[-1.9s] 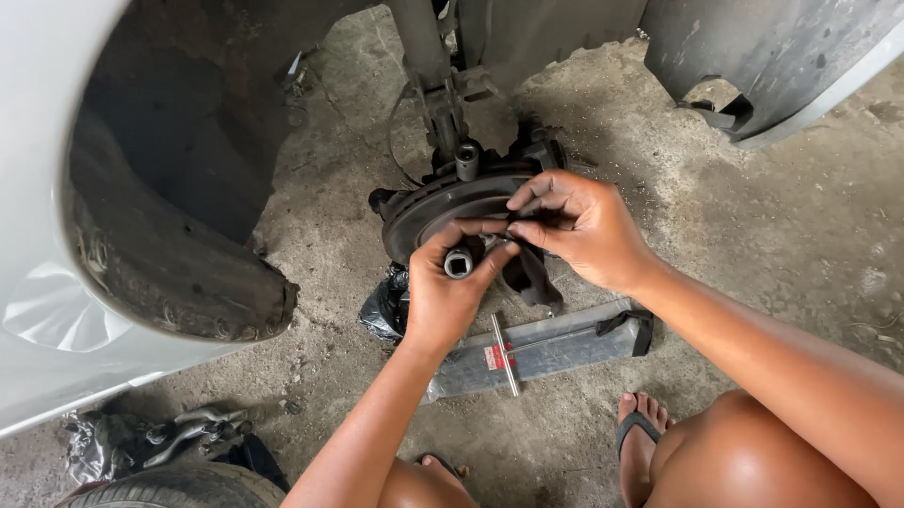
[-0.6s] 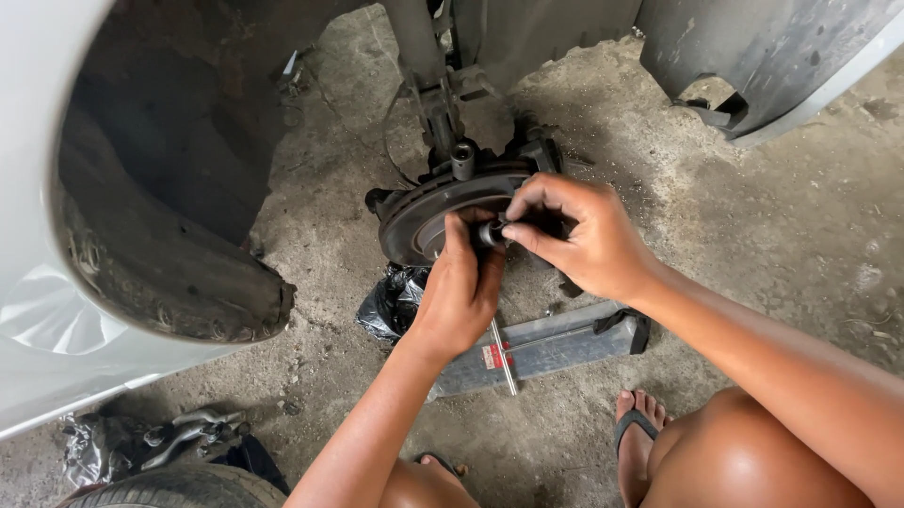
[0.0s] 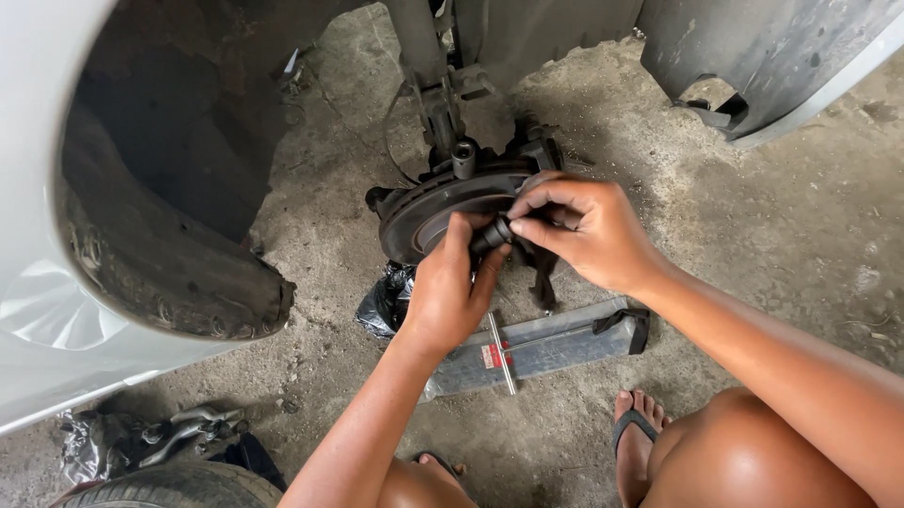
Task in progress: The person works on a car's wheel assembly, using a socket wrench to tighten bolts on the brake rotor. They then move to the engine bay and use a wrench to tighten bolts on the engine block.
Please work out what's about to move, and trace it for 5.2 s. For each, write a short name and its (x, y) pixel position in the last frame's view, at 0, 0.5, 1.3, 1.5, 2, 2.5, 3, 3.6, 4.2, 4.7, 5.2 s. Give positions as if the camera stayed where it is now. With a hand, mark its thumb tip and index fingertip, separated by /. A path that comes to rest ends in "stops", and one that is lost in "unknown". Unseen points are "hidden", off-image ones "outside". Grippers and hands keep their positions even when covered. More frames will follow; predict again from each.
black cloth strip: (541, 271) (528, 255) (540, 265) (545, 262) (528, 254) (537, 274) (567, 294) (544, 286) (556, 242) (547, 240) (562, 304)
left hand: (506, 250)/(487, 227) (501, 239)/(493, 209) (491, 236)/(477, 197) (497, 238)/(485, 207) (490, 233)/(480, 215) (493, 232)/(480, 212) (509, 249)/(506, 223) (503, 243)/(494, 216) (500, 242)/(489, 220) (484, 223)/(481, 218) (510, 249)/(505, 222)
right hand: (519, 230)/(513, 221) (518, 229)/(510, 212) (518, 234)/(510, 221) (518, 233)/(516, 199) (513, 224)/(504, 214) (509, 240)/(510, 215) (526, 237)/(528, 240) (514, 236)/(514, 234) (514, 238)/(511, 229) (514, 246)/(508, 221) (528, 246)/(530, 252)

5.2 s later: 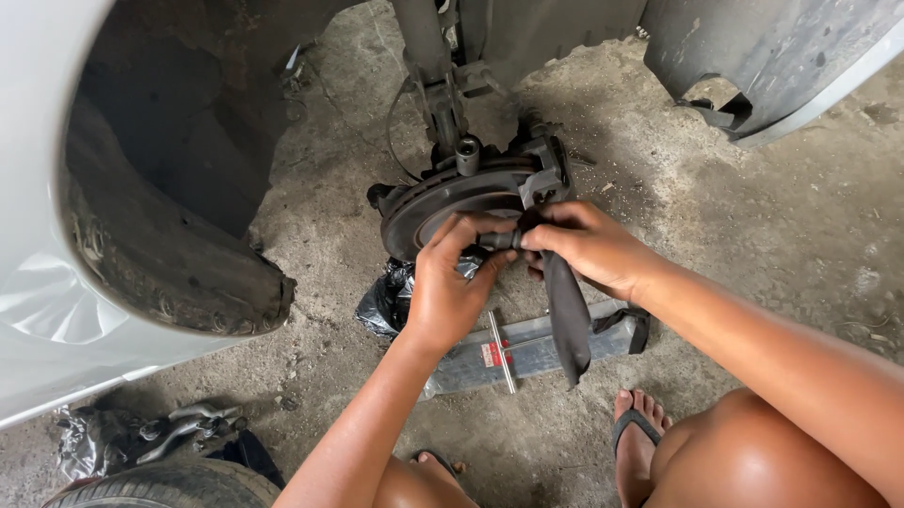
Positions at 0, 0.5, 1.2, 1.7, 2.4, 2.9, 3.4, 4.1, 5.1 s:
small dark socket adapter: (499, 240) (493, 239) (489, 238) (500, 231) (498, 232) (490, 226) (494, 232) (494, 222) (492, 231)
black cloth strip: (566, 303) (548, 286) (551, 269) (547, 232) stops
left hand: (515, 247)/(510, 220) (515, 245)/(501, 218) (512, 243)/(498, 217) (495, 227)/(498, 239) (486, 227)/(493, 238) (501, 231)/(487, 213) (519, 240)/(504, 211) (478, 219)/(496, 211) (481, 217)/(491, 221)
right hand: (532, 244)/(534, 251) (523, 242)/(520, 236) (530, 237)/(524, 228) (522, 235)/(513, 228) (516, 234)/(510, 228) (514, 239)/(509, 204) (533, 237)/(524, 237) (514, 227)/(518, 219) (505, 222)/(508, 223)

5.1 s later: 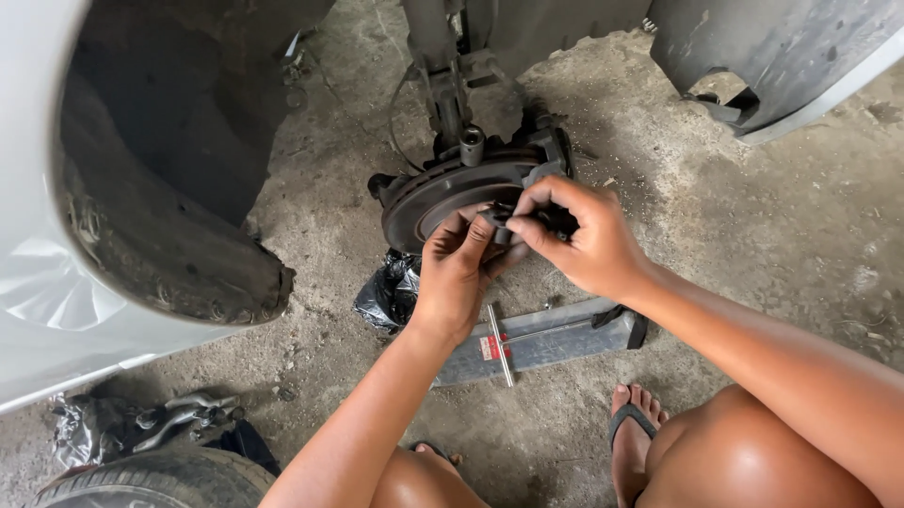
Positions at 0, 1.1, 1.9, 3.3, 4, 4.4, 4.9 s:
small dark socket adapter: (499, 224) (496, 218) (494, 216) (441, 188) (472, 193) (483, 197) (494, 210)
large dark impact socket: (472, 145) (472, 145) (472, 145) (471, 156) (515, 185) (526, 185) (527, 197)
black cloth strip: (557, 222) (551, 224) (572, 209) hidden (561, 255) (576, 255) (591, 255)
left hand: (488, 210)/(498, 214) (494, 208)/(502, 199) (478, 210)/(490, 193) (429, 196)/(428, 179) (466, 208)/(458, 188) (486, 213)/(468, 190) (503, 221)/(490, 196)
right hand: (514, 215)/(517, 217) (509, 223)/(513, 212) (532, 205)/(533, 198) (462, 165)/(472, 115) (520, 195)/(526, 186) (529, 198)/(535, 184) (539, 190)/(542, 205)

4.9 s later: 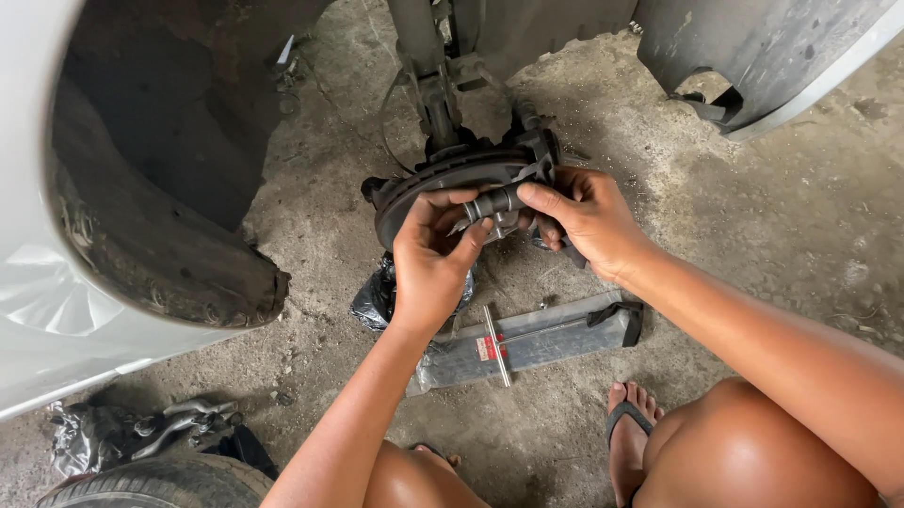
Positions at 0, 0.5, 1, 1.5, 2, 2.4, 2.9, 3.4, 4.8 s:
small dark socket adapter: (479, 209) (483, 222) (478, 222) (481, 224) (477, 227) (479, 226) (473, 217) (475, 230) (473, 227)
large dark impact socket: (510, 196) (509, 206) (506, 216) (511, 216) (508, 218) (509, 218) (515, 208) stops
black cloth strip: (571, 250) (563, 261) (537, 343) stops
left hand: (488, 220)/(474, 195) (508, 222)/(494, 187) (489, 224)/(490, 196) (500, 234)/(492, 198) (494, 233)/(492, 207) (504, 240)/(493, 202) (486, 224)/(475, 195) (498, 231)/(481, 208) (494, 229)/(474, 209)
right hand: (521, 189)/(526, 203) (505, 209)/(522, 219) (520, 259)/(523, 234) (519, 231)/(514, 202) (516, 239)/(506, 193) (515, 229)/(510, 209) (523, 221)/(515, 193) stops

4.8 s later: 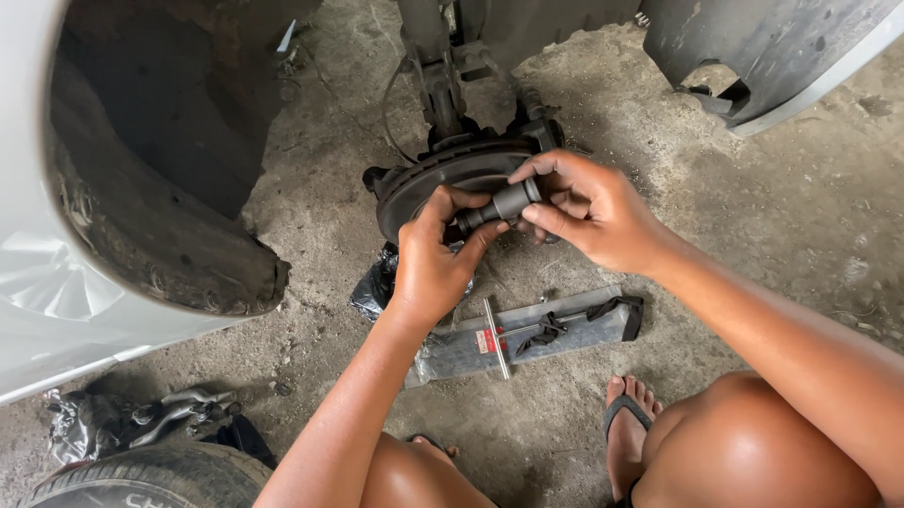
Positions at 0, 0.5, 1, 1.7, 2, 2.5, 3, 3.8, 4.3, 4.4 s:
right hand: (531, 214)/(516, 184) (529, 209)/(517, 195) (531, 210)/(521, 200) (532, 218)/(518, 183) (525, 216)/(508, 167) (531, 217)/(515, 157) (535, 216)/(515, 180) (522, 225)/(513, 157) (527, 222)/(510, 183) (526, 216)/(522, 209)

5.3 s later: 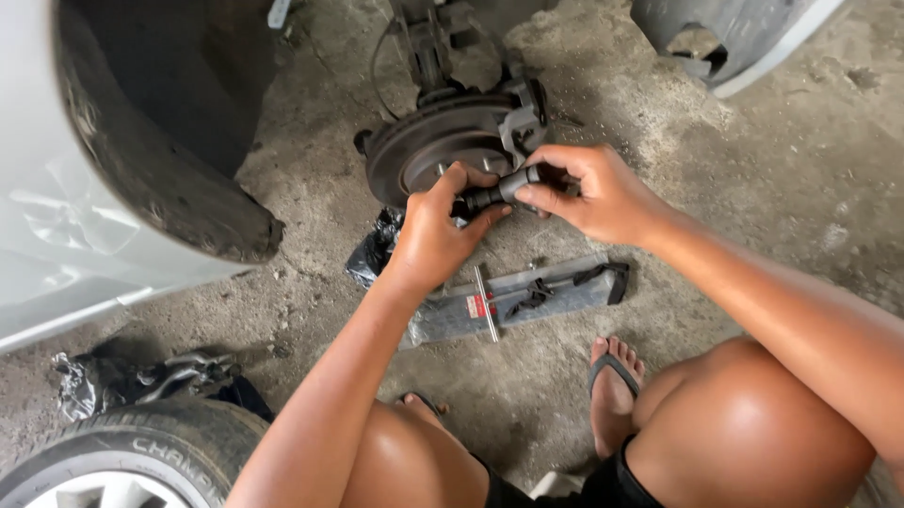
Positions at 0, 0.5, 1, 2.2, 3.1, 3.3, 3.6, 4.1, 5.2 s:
small dark socket adapter: (479, 200) (475, 269) (478, 336) hidden hidden hidden hidden hidden hidden
large dark impact socket: (518, 183) (540, 270) (530, 330) (527, 357) stops
black cloth strip: (531, 298) (531, 298) (531, 298) (541, 286) (598, 247) (623, 230) (530, 254) stops
chrome T-handle wrench: (528, 289) (528, 289) (528, 289) (533, 302) (555, 222) (548, 217) (547, 225) (536, 207) (563, 183)
left hand: (504, 207)/(488, 176) (467, 282)/(471, 268) (491, 345)/(481, 338) (490, 307)/(491, 312) (466, 185)/(482, 188) (461, 187)/(475, 186) (459, 205)/(458, 208) (453, 186)/(464, 186) (449, 182)/(466, 181)
right hand: (518, 189)/(515, 188) (543, 290)/(540, 271) (530, 345)/(534, 338) (523, 312)/(523, 299) (568, 239)/(566, 234) (599, 214)/(604, 197) (585, 215)/(589, 206) (521, 211)/(521, 206) (501, 225)/(494, 226)

